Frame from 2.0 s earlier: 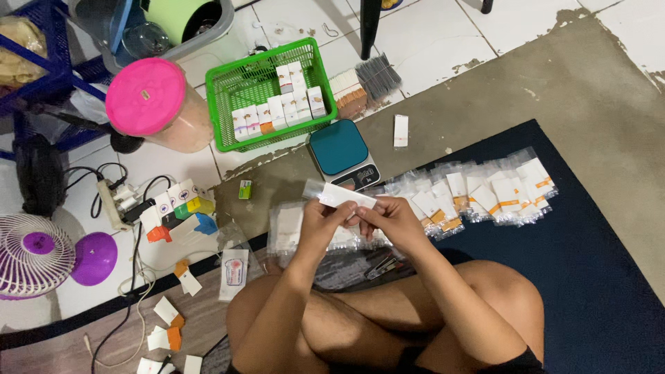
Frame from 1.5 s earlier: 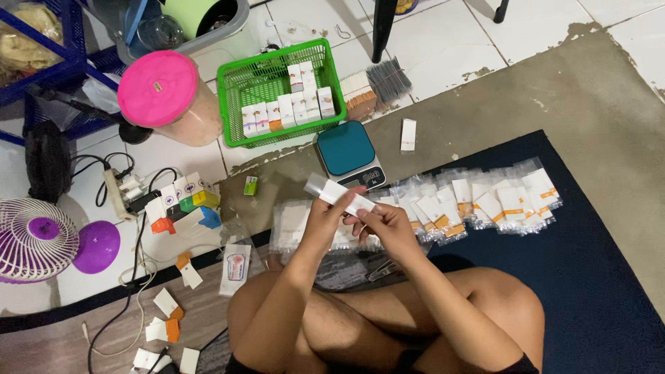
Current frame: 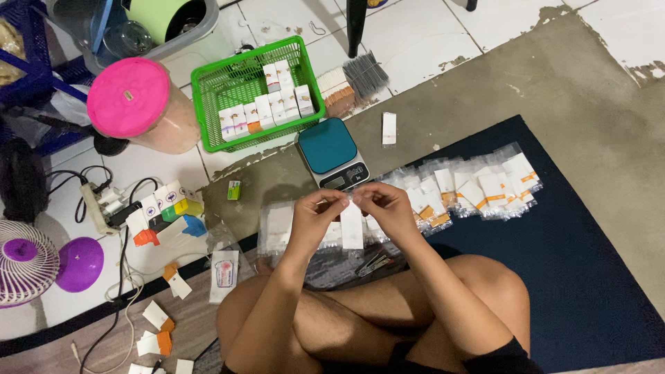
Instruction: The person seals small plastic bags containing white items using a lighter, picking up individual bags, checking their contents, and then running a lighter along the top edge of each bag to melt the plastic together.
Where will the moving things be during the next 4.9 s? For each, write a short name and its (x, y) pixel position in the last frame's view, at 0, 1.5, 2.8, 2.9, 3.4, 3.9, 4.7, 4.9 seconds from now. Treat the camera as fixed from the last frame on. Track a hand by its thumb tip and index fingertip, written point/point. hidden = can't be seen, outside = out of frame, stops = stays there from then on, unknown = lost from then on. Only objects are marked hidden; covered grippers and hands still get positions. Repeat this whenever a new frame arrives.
small clear bag with white packet: (351, 223) (350, 212) (319, 198) (317, 198) (320, 223) (328, 226) (360, 215) (367, 200)
metal stapler with red trim: (373, 263) (373, 263) (359, 252) (371, 218) (395, 194) (379, 204) (412, 212) (386, 223)
left hand: (347, 202)/(345, 194) (352, 198)/(349, 195) (320, 187)/(316, 186) (317, 190)/(312, 187) (339, 216)/(332, 214) (346, 219)/(340, 220) (357, 212)/(363, 203) (367, 207)/(367, 201)
right hand: (355, 199)/(354, 190) (357, 196)/(366, 174) (356, 260)/(356, 251) (352, 219)/(364, 206) (403, 170)/(395, 178) (397, 180)/(378, 192) (428, 181)/(410, 197) (365, 221)/(374, 227)

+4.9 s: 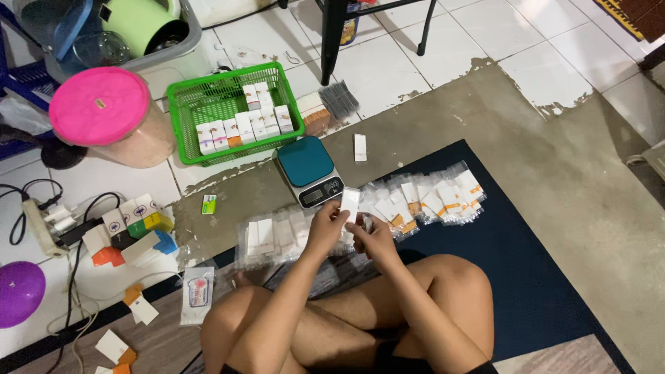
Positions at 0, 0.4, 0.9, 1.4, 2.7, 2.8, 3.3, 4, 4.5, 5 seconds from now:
small clear bag with white packet: (349, 205) (372, 154) (349, 126) stops
small clear bag with white packet: hidden hidden hidden hidden (328, 200) (328, 203) (331, 209) (331, 218) (333, 220) (335, 236)
metal stapler with red trim: (367, 225) (389, 169) (395, 194) (387, 211) (361, 223) (360, 223) (362, 223) (363, 223) (372, 223) (373, 230)
left hand: (349, 211)/(348, 206) (305, 179)/(294, 175) (239, 215)/(231, 213) (229, 233)/(223, 239) (314, 203)/(306, 196) (310, 201)/(305, 197) (314, 208)/(312, 207) (316, 215)/(316, 216) (321, 215)/(320, 211) (326, 236)/(329, 231)
right hand: (349, 223)/(357, 228) (372, 164)/(378, 166) (378, 182)/(379, 180) (373, 200)/(372, 197) (342, 205)/(345, 208) (339, 208)/(342, 202) (347, 204)/(346, 201) (344, 206)/(345, 205) (349, 211)/(344, 205) (353, 230)/(347, 230)

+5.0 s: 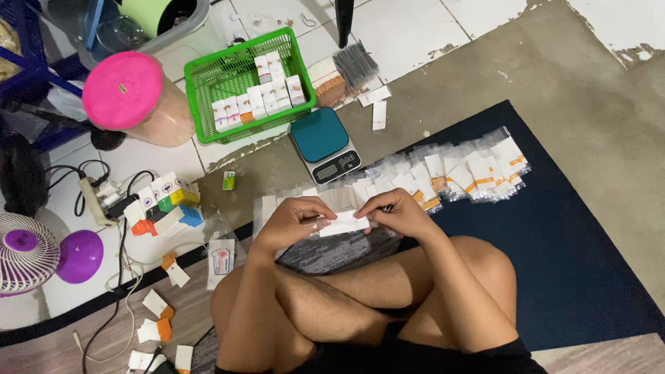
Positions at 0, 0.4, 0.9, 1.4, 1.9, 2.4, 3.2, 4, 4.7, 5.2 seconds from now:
small clear bag with white packet: (343, 222) (338, 208) (337, 196) (332, 195) (329, 194) (326, 200) (326, 198) (325, 191) (321, 199) (343, 218)
metal stapler with red trim: (389, 215) (379, 206) (375, 213) (368, 218) (367, 219) (366, 221) (371, 219) (365, 221) (401, 232) (371, 195)
left hand: (332, 223)/(336, 218) (333, 205)/(333, 193) (341, 200)/(336, 206) (323, 186)/(330, 182) (327, 188)/(334, 185) (335, 188)/(331, 189) (334, 194)/(332, 185) (307, 186)/(307, 184) (318, 189)/(315, 186) (340, 205)/(338, 199)
right hand: (365, 215)/(357, 216) (350, 209)/(349, 202) (348, 204)/(347, 199) (343, 203)/(342, 203) (343, 204)/(341, 202) (341, 204)/(344, 212) (343, 205)/(342, 198) (339, 209)/(339, 201) (392, 241)/(398, 239) (347, 202)/(349, 193)

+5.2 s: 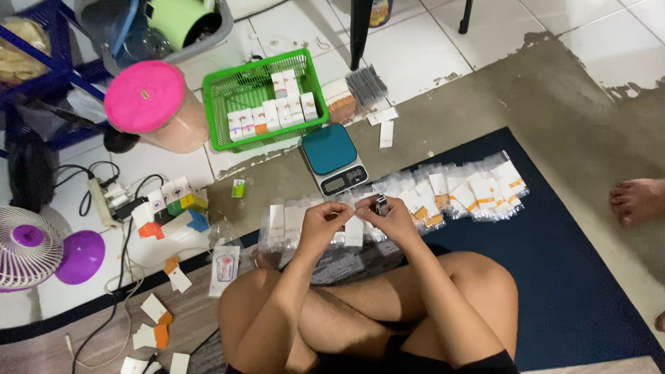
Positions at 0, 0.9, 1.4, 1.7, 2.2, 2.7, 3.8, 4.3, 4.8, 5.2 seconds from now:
small clear bag with white packet: (353, 226) (356, 228) (355, 221) (354, 221) (364, 226) (373, 225) (345, 210) (372, 180) (384, 127) (384, 127)
metal stapler with red trim: (381, 206) (383, 206) (385, 205) (385, 206) (398, 210) (399, 215) (381, 216) (387, 196) (393, 196) (387, 220)
left hand: (351, 214)/(349, 209) (349, 209)/(346, 205) (361, 212)/(357, 209) (355, 209)/(355, 208) (365, 216)/(364, 217) (381, 220)/(381, 222) (343, 213)/(335, 200) (342, 207)/(325, 200) (304, 183)/(303, 182) (286, 214)/(262, 215)
right hand: (358, 211)/(360, 203) (359, 212)/(366, 202) (362, 206)/(370, 201) (361, 207)/(365, 195) (410, 187)/(394, 199) (420, 196)/(402, 205) (367, 206)/(366, 212) (372, 195)/(374, 197) (374, 186)/(374, 186) (370, 211)/(368, 208)

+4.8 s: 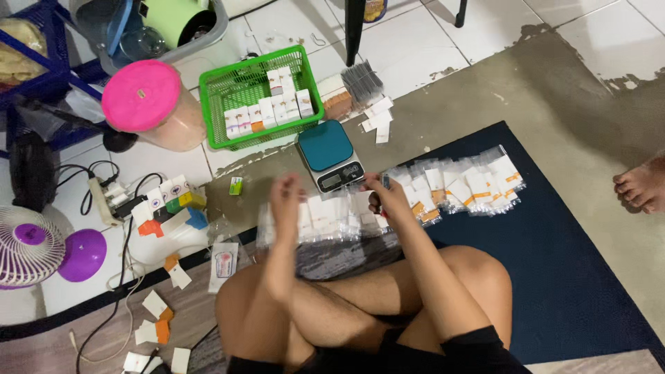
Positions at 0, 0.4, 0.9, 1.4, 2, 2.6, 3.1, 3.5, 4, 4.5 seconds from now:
small clear bag with white packet: hidden hidden hidden (264, 195) (336, 209) (341, 200) (346, 201) (344, 201) (345, 211) (348, 214)
metal stapler with red trim: (384, 189) (378, 213) (382, 211) (380, 205) (357, 214) (371, 204) (378, 206) (377, 206) (373, 205) (382, 206)
left hand: (296, 177)/(296, 176) (282, 209)/(258, 210) (251, 208)/(248, 213) (259, 192)/(256, 199) (325, 201)/(325, 201) (320, 194)/(319, 191) (328, 197)/(326, 192) (325, 197)/(326, 196) (334, 205)/(334, 198) (337, 208)/(336, 201)
right hand: (366, 179)/(366, 179) (361, 204)/(360, 201) (367, 206)/(366, 201) (363, 205)/(365, 198) (342, 213)/(341, 206) (352, 204)/(356, 196) (359, 197)/(359, 196) (357, 196)/(358, 193) (355, 200)/(355, 200) (365, 211)/(361, 205)

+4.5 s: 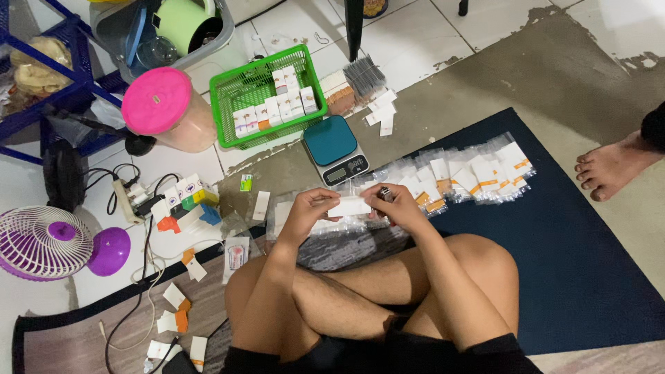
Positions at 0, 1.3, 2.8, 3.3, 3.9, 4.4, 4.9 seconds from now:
small clear bag with white packet: (349, 206) (345, 199) (336, 190) (339, 193) (337, 203) (357, 224) (355, 223)
metal stapler with red trim: (384, 197) (379, 203) (368, 217) (366, 221) (384, 205) stops
left hand: (341, 201)/(340, 195) (343, 199)/(333, 203) (329, 186)/(330, 195) (325, 186)/(324, 189) (333, 189)/(329, 186) (355, 209)/(354, 203) (349, 207)/(349, 202)
right hand: (367, 203)/(364, 197) (358, 201)/(359, 199) (351, 203)/(357, 207) (348, 207)/(350, 203) (367, 204)/(366, 193) (359, 206)/(357, 201) (360, 204)/(360, 201)

